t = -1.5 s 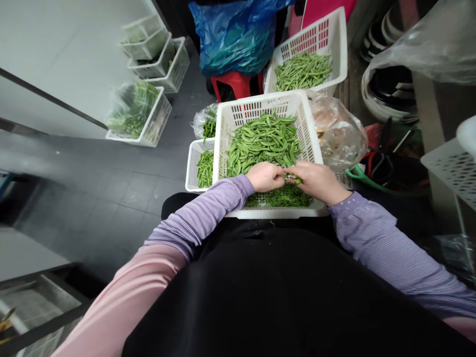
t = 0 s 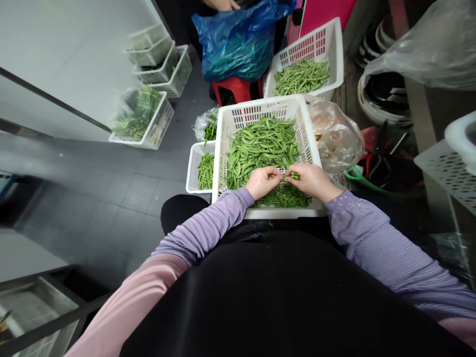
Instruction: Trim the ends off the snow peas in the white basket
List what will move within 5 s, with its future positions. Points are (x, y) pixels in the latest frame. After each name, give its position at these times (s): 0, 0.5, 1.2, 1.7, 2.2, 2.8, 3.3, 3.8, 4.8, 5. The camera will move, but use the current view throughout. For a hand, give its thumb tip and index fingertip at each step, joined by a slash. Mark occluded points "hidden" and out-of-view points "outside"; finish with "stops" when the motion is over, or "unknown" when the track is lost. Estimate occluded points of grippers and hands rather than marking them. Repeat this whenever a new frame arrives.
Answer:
handful of green snow peas: (294, 176) (312, 157) (290, 194) (312, 174) (255, 199) (273, 185) (291, 189) (288, 204) (297, 211) (305, 195)
left hand: (280, 177)/(281, 179) (266, 196)/(268, 195) (279, 193)/(278, 198) (259, 197)/(268, 192) (231, 170)/(235, 173) (254, 186)/(257, 187) (263, 184)/(260, 187) (273, 197)/(271, 201) (274, 195)/(276, 196) (268, 183)/(268, 184)
right hand: (286, 177)/(285, 177) (291, 163)/(296, 162) (283, 195)/(285, 197) (303, 164)/(303, 166) (252, 198)/(249, 198) (261, 189)/(263, 187) (281, 190)/(282, 183) (274, 189)/(282, 192) (279, 204)/(289, 207) (287, 202)/(298, 203)

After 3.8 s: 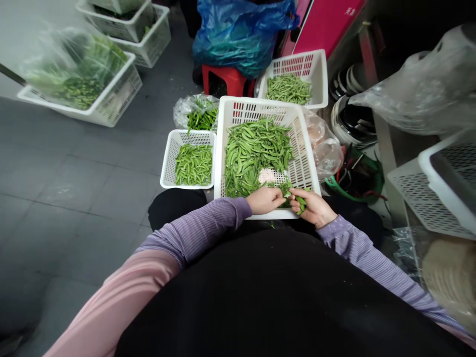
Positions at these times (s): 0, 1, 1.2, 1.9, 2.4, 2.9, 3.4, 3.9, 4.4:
handful of green snow peas: (300, 204) (313, 212) (314, 197) (305, 173) (267, 181) (278, 183) (311, 183) (292, 187) (290, 171)
left hand: (284, 197)/(280, 201) (285, 196)/(282, 196) (279, 184)/(274, 185) (268, 185)/(266, 189) (262, 194)/(260, 198) (265, 184)/(266, 189) (277, 199)/(278, 194) (276, 191)/(270, 199) (259, 204)/(265, 202)
right hand: (288, 190)/(294, 193) (297, 204)/(301, 208) (297, 203)/(305, 204) (296, 159)/(301, 167) (263, 186)/(265, 184) (273, 185)/(270, 184) (298, 180)/(302, 180) (278, 193)/(280, 194) (285, 165)/(283, 161)

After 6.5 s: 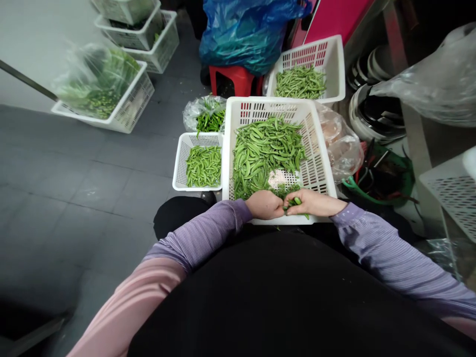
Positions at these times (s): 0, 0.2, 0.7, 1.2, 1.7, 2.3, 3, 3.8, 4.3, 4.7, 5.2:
handful of green snow peas: (295, 202) (297, 193) (269, 180) (296, 193) (291, 193) (297, 204) (313, 205) (283, 179) (301, 197) stops
left hand: (281, 208)/(275, 211) (277, 198)/(279, 208) (267, 208)/(265, 210) (275, 192)/(275, 187) (286, 191)/(282, 192) (279, 200)/(282, 204) (282, 211)/(276, 214) (271, 210)/(273, 202) (285, 198)/(281, 197) (285, 205)/(283, 204) (273, 187)/(270, 189)
right hand: (284, 213)/(286, 209) (286, 191)/(288, 192) (271, 182)/(267, 182) (288, 197)/(285, 193) (285, 194)/(283, 190) (286, 203)/(286, 201) (297, 205)/(296, 196) (286, 181)/(284, 176) (291, 183)/(295, 187) (288, 186)/(296, 190) (283, 200)/(289, 197)

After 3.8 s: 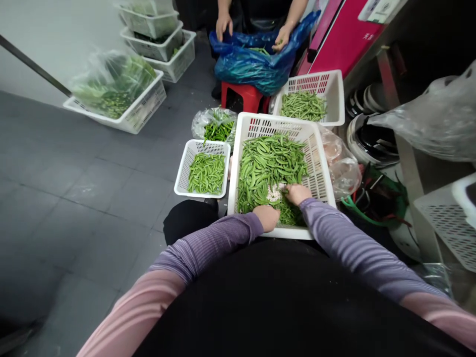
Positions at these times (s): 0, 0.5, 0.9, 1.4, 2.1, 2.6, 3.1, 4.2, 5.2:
handful of green snow peas: (286, 192) (306, 212) (306, 216) (305, 214) (305, 215) (270, 161) hidden hidden hidden
small bunch of green snow peas: hidden hidden hidden hidden hidden hidden hidden (294, 198) (294, 210)
left hand: (275, 222)/(276, 215) (290, 211)/(286, 210) (291, 218)/(288, 217) (279, 199)/(276, 202) (290, 215)/(289, 222) (272, 219)/(275, 221) (261, 213)/(262, 217) (286, 203)/(284, 206) (277, 201)/(281, 193)
right hand: (289, 194)/(287, 190) (297, 197)/(300, 202) (295, 200)/(302, 204) (290, 214)/(295, 211) (291, 222)/(293, 219) (265, 150)/(266, 147) (232, 153)/(236, 152) (294, 199)/(294, 194) (297, 213)/(290, 202)

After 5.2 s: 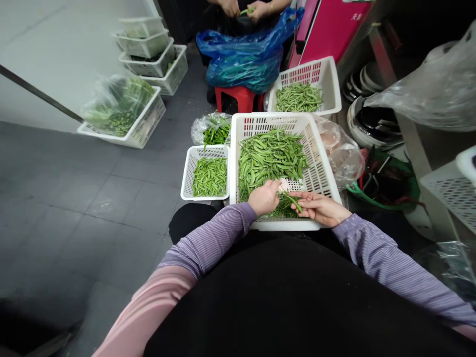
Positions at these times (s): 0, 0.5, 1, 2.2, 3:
left hand: (275, 194)/(279, 186) (280, 201)/(276, 206) unknown

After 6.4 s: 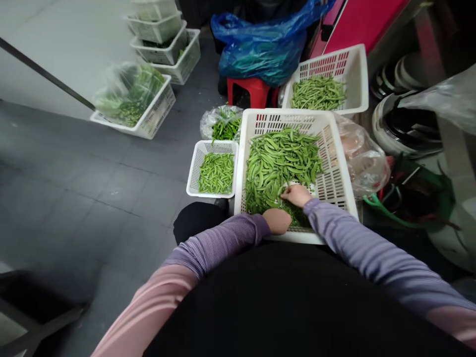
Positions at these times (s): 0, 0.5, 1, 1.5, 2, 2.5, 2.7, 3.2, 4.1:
small bunch of green snow peas: (284, 190) (302, 194) (296, 204) (302, 209) (330, 200) (299, 221) (308, 210) (286, 182) (313, 215)
left hand: (285, 224)/(285, 227) (294, 204)/(291, 207) (294, 213)/(292, 221) (293, 209)/(295, 216) (287, 223)/(286, 216) (293, 223)/(286, 228) (295, 210)/(293, 219) (285, 224)/(285, 225) (296, 214)/(296, 215)
right hand: (284, 196)/(289, 194) (302, 197)/(304, 199) (293, 204)/(289, 203) (304, 211)/(295, 206) (331, 202)/(325, 199) (299, 223)/(302, 222) (304, 199)/(308, 206) (282, 185)/(285, 184) (303, 201)/(304, 202)

